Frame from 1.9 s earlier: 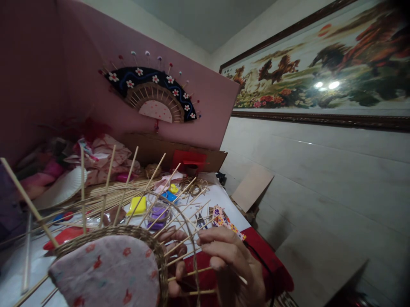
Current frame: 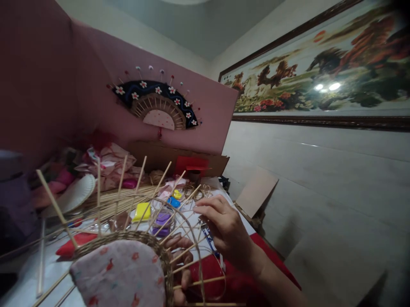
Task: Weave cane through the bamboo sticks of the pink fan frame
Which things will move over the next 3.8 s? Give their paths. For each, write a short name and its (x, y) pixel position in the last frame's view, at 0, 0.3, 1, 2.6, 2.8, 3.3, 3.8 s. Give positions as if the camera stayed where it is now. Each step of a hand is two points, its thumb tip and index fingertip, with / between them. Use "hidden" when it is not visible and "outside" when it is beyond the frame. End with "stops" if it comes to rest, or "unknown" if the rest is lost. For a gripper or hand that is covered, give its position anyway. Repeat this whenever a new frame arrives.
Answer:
pink fan frame with bamboo spokes and woven cane: hidden hidden (165, 250) hidden (170, 257) stops
short loose bamboo stick: (221, 258) (220, 254) (222, 248) (256, 239) (262, 239) (261, 239) (259, 250)
right hand: (206, 217)/(192, 212) (203, 214)/(195, 218) (216, 220)/(210, 224) (249, 232)/(226, 231) (256, 228)/(232, 229) (252, 228)/(230, 231) (250, 243)/(226, 238)

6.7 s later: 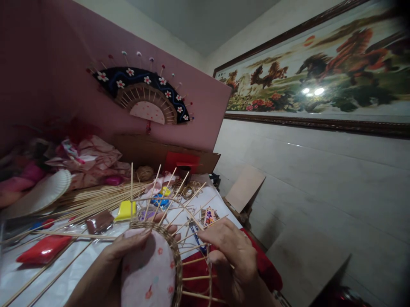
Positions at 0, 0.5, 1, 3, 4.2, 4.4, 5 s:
floral patterned glue gun: (209, 217) (209, 217) (209, 217) (209, 217) (221, 211) (234, 203) (235, 211)
short loose bamboo stick: (229, 263) (234, 262) (244, 265) (274, 228) (214, 213) (213, 214) hidden
right hand: (214, 261)/(199, 239) (219, 259)/(201, 239) (226, 261)/(206, 238) (306, 266)/(284, 239) (223, 216)/(221, 214) (235, 203)/(230, 211) (236, 226)/(244, 236)

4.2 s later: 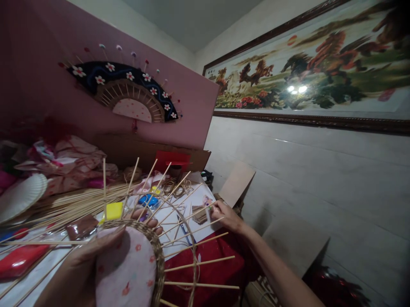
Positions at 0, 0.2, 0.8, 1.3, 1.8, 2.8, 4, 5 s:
pink fan frame with bamboo spokes and woven cane: (133, 260) (134, 260) (138, 265) stops
floral patterned glue gun: (210, 208) (222, 199) (218, 207) (211, 208) (210, 209) (210, 210) (212, 209) (214, 199)
left hand: (130, 239)/(131, 233) (132, 239)/(134, 233) (146, 238)/(149, 218) (144, 239)/(149, 217) (144, 239)/(156, 208) (145, 238)/(152, 212) (145, 237)/(151, 213) (139, 242)/(141, 248)
right hand: (212, 213)/(211, 211) (224, 199)/(219, 207) (218, 221)/(227, 230) (206, 227)/(222, 235) (205, 228)/(222, 237) (203, 228)/(207, 234) (204, 223)/(211, 234) (208, 216)/(215, 227)

